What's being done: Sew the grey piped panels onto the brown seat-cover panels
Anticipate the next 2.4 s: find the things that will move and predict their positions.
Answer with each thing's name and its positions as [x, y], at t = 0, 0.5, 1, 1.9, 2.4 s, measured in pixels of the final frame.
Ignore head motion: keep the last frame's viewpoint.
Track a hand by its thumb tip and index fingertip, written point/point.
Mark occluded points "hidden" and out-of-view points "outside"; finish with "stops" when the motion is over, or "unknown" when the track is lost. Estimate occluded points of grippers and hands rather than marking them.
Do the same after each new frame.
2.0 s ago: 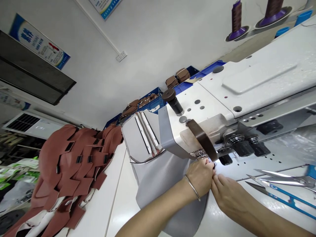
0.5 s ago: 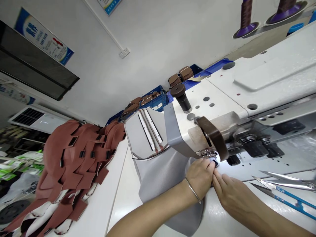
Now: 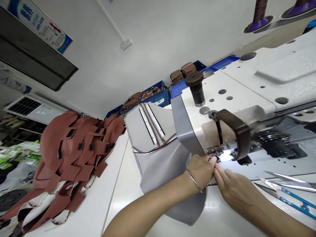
grey-backed brown seat cover: [163, 163] [161, 159] [161, 158] [162, 156] [129, 194]
left hand: [216, 165]/[215, 164] [210, 159]/[209, 160] [209, 156]/[212, 152] [212, 168]/[211, 164] outside
right hand: [224, 180]/[213, 169] [223, 176]/[214, 166] [226, 177]/[215, 167] [228, 178]/[214, 170] [214, 185]/[198, 178]

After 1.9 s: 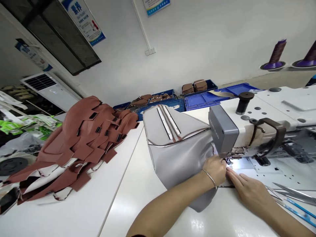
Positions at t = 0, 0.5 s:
grey-backed brown seat cover: [178, 153] [150, 177]
left hand: [224, 172]/[223, 168] outside/[158, 230]
right hand: [240, 180]/[228, 172] [227, 185]/[214, 176]

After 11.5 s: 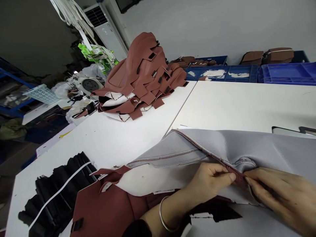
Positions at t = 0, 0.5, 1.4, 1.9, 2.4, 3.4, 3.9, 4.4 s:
grey-backed brown seat cover: [197, 184] [197, 185] [199, 185] [217, 169] [212, 162] [216, 148] [242, 183] [225, 163]
left hand: [243, 177]/[243, 183] [242, 177]/[241, 183] [236, 180]/[239, 187] [189, 129]/[191, 124] [178, 139]/[173, 143] unknown
right hand: [251, 185]/[244, 180] [248, 185]/[241, 179] [243, 177]/[236, 173] unknown

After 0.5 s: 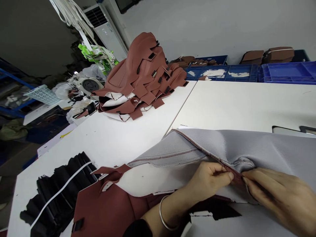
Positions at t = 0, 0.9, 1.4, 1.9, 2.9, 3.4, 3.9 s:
grey-backed brown seat cover: [197, 184] [199, 185] [217, 169] [213, 161] [217, 148] [242, 183] [225, 163]
left hand: [242, 177]/[241, 183] [236, 180]/[239, 186] [189, 129]/[191, 123] [178, 139]/[173, 143] unknown
right hand: [248, 184]/[241, 178] [243, 176]/[236, 173] unknown

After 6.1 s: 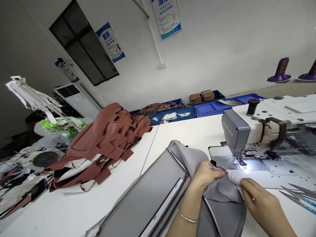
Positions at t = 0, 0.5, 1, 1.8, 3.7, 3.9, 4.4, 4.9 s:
grey-backed brown seat cover: [177, 196] [177, 193] [177, 193] [179, 190] [187, 166] [185, 167] [184, 167] [199, 188]
small white fabric strip: [236, 178] [229, 182] [233, 183] [227, 173] [242, 165] [244, 166] [246, 170] [249, 172]
left hand: [228, 175]/[226, 170] [228, 173]/[227, 170] [230, 177]/[225, 171] [229, 174]/[225, 168] [236, 152]/[241, 152] [239, 179]/[236, 167] [223, 195]/[229, 190] [260, 193]/[262, 194]
right hand: [242, 187]/[237, 183] [229, 176]/[229, 176] [232, 175]/[236, 181] [245, 191]/[229, 182] [252, 172]/[244, 171] [255, 174]/[244, 171] [248, 175]/[247, 178] [256, 179]/[252, 179]

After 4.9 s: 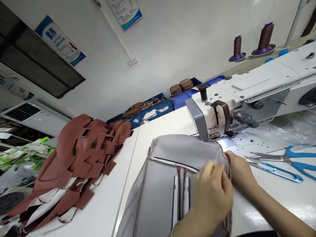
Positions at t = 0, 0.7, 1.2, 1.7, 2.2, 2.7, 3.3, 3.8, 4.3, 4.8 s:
small white fabric strip: [219, 153] [221, 155] [219, 158] [214, 149] [211, 149] [209, 147] [213, 147] [213, 148] [209, 144] [211, 145]
left hand: [221, 174]/[225, 173] [220, 161]/[217, 158] [213, 166]/[215, 158] [221, 167]/[219, 164] [231, 176]/[223, 158] [229, 170]/[221, 153] [226, 165]/[219, 154] [223, 164]/[220, 160] [217, 159]/[222, 147] [218, 162]/[220, 157]

